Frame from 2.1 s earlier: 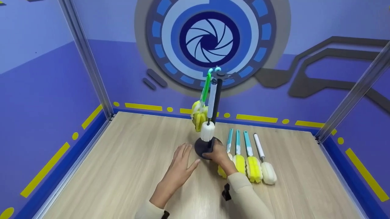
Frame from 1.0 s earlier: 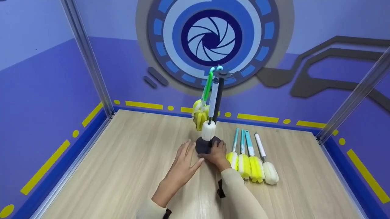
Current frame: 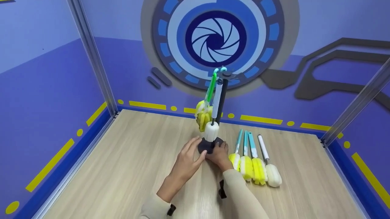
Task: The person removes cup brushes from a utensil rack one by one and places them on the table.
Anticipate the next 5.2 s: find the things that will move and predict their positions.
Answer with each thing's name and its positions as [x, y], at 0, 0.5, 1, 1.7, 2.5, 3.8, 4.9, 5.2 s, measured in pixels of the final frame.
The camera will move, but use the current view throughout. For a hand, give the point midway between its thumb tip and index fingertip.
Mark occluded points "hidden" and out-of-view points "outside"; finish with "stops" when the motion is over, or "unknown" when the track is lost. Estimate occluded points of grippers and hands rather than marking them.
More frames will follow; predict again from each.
left hand: [206, 147] [207, 148] [211, 147] [214, 132] [216, 117] [218, 113] [217, 113] [215, 115]

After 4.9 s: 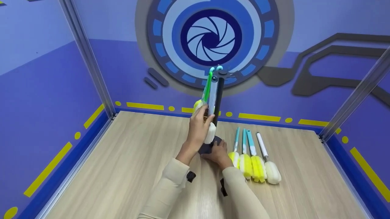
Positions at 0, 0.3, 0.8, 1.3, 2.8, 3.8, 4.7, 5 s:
white sponge brush with pale blue-grey handle: [211, 110] [208, 112] [200, 115] [189, 120] [186, 136] [189, 143] [189, 148] [189, 148]
left hand: [215, 112] [212, 114] [203, 118] [193, 121] [189, 135] [193, 140] [193, 146] [192, 147]

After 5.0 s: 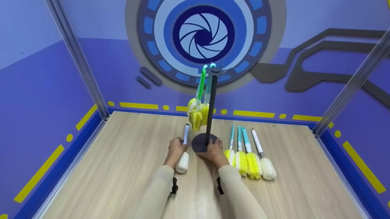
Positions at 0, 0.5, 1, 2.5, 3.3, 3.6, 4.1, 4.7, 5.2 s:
left hand: [188, 146] [188, 147] [188, 147] [201, 103] [203, 103] [204, 104] stops

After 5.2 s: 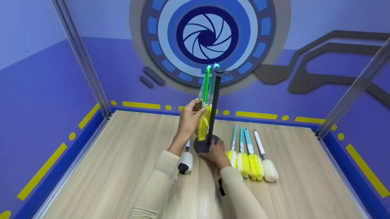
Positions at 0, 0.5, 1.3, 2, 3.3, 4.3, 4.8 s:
yellow sponge brush with green handle: [204, 104] [202, 105] [195, 105] [191, 111] [181, 121] [174, 141] [178, 145]
left hand: [207, 107] [205, 108] [199, 108] [195, 114] [185, 123] [178, 140] [181, 144]

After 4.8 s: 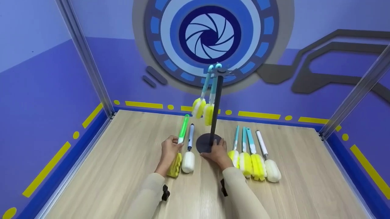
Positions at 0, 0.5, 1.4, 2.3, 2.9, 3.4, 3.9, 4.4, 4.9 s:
yellow-white sponge brush with teal handle: [204, 92] [204, 92] [204, 92] [204, 92] [204, 92] [204, 92] [203, 93] [199, 94] [201, 100]
left hand: [184, 143] [185, 142] [187, 143] [187, 142] [196, 103] [206, 88] [208, 92] [204, 93] [206, 97]

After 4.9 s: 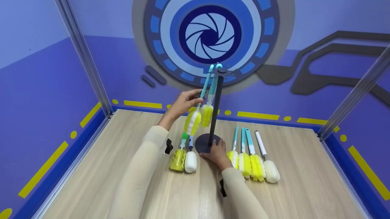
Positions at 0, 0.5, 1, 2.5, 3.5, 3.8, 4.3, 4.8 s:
yellow-white sponge brush with teal handle: [200, 100] [201, 102] [203, 104] [197, 106] [186, 115] [181, 117] [170, 123] [166, 127]
left hand: [206, 97] [208, 99] [209, 99] [203, 101] [192, 109] [186, 111] [177, 117] [172, 121]

